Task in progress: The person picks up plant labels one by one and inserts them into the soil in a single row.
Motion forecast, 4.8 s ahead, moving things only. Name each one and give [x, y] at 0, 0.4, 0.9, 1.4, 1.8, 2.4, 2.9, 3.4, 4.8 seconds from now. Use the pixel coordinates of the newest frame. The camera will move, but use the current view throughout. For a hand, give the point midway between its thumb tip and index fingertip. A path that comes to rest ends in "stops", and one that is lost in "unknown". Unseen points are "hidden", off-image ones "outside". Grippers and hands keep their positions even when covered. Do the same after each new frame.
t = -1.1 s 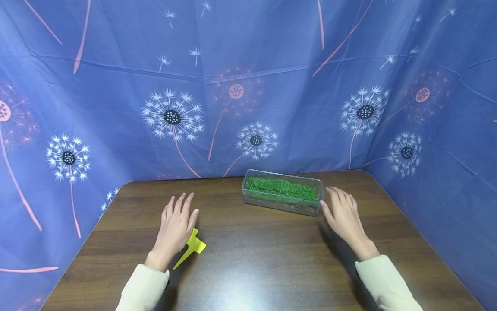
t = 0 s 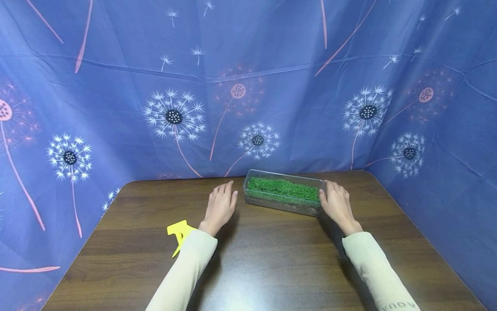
clear planter box with green grass: [284, 193] [284, 193] [285, 192] [284, 192] [282, 194] [278, 198] [274, 203] [269, 209] [257, 223]
left hand: [238, 187] [246, 186] [250, 186] [250, 188] [249, 193] [243, 200] [240, 203] [234, 211] [219, 231]
right hand: [330, 186] [329, 185] [329, 186] [329, 187] [326, 187] [321, 188] [318, 192] [312, 196] [304, 209]

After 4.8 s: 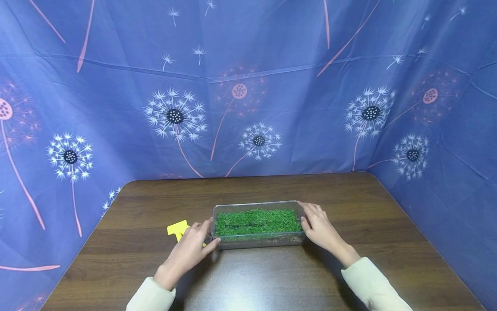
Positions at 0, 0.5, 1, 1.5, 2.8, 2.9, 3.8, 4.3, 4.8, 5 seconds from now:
yellow T-shaped plant label: [191, 249] [191, 249] [191, 249] [191, 249] [195, 247] [195, 247] [194, 239] [196, 224] [199, 204] [202, 199]
left hand: [219, 232] [218, 232] [216, 231] [203, 234] [199, 245] [199, 244] [198, 233] [197, 220] [197, 203] [201, 197]

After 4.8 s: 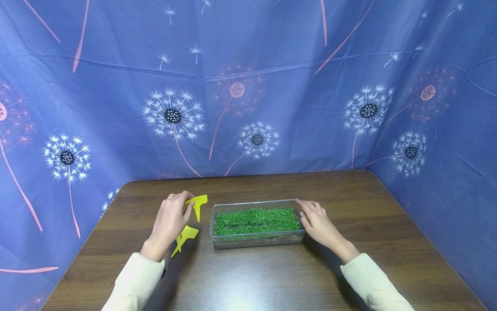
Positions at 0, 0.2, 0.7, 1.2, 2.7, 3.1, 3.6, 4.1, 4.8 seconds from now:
yellow T-shaped plant label: [197, 204] [201, 198] [216, 194] [233, 192] [281, 206] [284, 209] stops
left hand: [196, 202] [199, 197] [215, 192] [233, 191] [282, 205] [286, 207] [288, 210] stops

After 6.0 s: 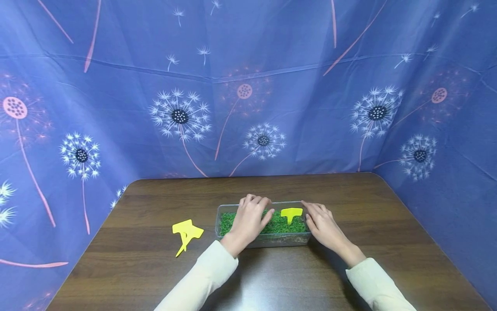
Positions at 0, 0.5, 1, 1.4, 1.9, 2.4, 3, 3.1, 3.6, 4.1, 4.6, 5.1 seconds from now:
yellow T-shaped plant label: [191, 233] [191, 233] [191, 233] [191, 233] [191, 233] [196, 232] [195, 234] [195, 234] [192, 234] [191, 233] [192, 228] [197, 215]
left hand: [277, 208] [255, 211] [229, 210] [212, 214] [198, 225] [196, 231] [194, 231] [195, 231] [193, 232] [191, 229] [192, 222] [196, 213]

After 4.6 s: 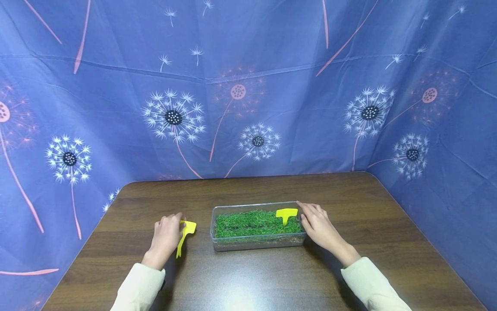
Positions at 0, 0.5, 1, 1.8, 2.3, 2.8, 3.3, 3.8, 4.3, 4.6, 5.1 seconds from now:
yellow T-shaped plant label: [186, 230] [191, 216] [197, 202] [213, 194] [225, 196] [239, 201] [252, 206] [258, 209] [258, 212] stops
left hand: [187, 225] [190, 215] [195, 200] [213, 192] [225, 193] [241, 198] [253, 203] [260, 207] [260, 210] stops

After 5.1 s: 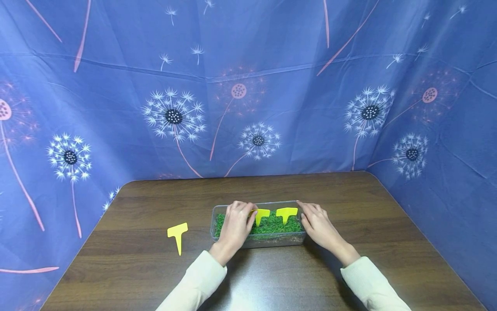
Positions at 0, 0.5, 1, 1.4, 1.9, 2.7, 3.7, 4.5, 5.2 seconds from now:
left hand: [262, 213] [262, 214] [262, 213] [261, 213] [260, 212] [261, 212] [230, 204] [191, 220] [181, 234]

